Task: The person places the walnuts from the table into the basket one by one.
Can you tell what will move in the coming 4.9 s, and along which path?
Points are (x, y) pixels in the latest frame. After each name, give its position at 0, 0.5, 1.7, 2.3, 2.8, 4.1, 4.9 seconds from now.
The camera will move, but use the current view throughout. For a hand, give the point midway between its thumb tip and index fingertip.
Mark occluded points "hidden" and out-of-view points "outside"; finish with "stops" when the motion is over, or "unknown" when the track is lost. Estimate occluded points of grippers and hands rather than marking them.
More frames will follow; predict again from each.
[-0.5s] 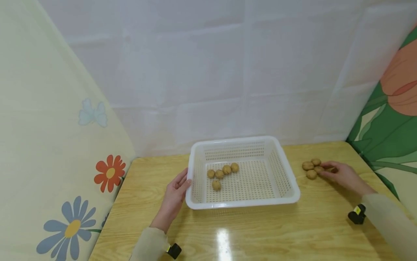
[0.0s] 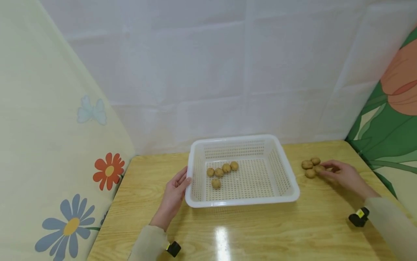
brown walnut: (319, 169) (315, 165) (259, 152) (234, 167) (225, 182) stops
right hand: (313, 169) (308, 164) (251, 153) (225, 167) (217, 181) (247, 156) (294, 153)

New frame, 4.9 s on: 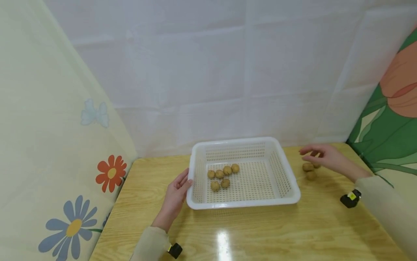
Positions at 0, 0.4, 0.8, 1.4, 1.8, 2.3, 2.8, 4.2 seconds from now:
brown walnut: (316, 165) (316, 165) (316, 165) (315, 164) (316, 164) (316, 165) (310, 163) (253, 156)
right hand: (294, 155) (306, 160) (309, 160) (308, 163) (308, 163) (310, 164) (303, 162) (246, 156)

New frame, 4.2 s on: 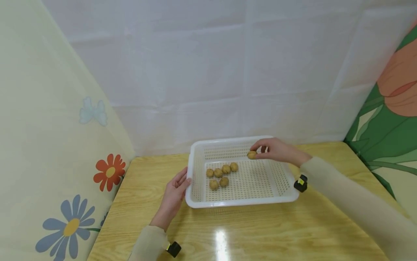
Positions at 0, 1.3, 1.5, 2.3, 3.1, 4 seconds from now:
brown walnut: (252, 154) (231, 178) stops
right hand: (245, 155) (225, 177) (225, 174) (256, 154) (295, 166) (302, 174)

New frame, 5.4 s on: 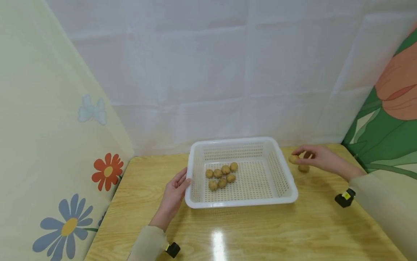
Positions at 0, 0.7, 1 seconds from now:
brown walnut: (294, 159) (259, 154) (248, 154)
right hand: (286, 158) (251, 154) (240, 155)

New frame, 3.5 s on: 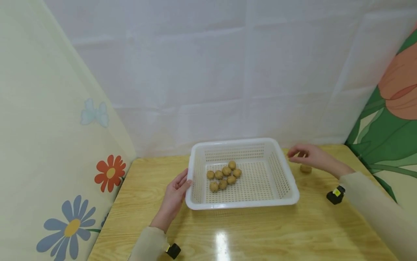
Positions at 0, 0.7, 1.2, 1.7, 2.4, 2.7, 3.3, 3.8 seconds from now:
brown walnut: (306, 168) (306, 168) (305, 168) (304, 168) (300, 162) (293, 157) (264, 153) (244, 155)
right hand: (281, 159) (299, 166) (298, 167) (296, 167) (293, 161) (285, 155) (256, 153) (236, 155)

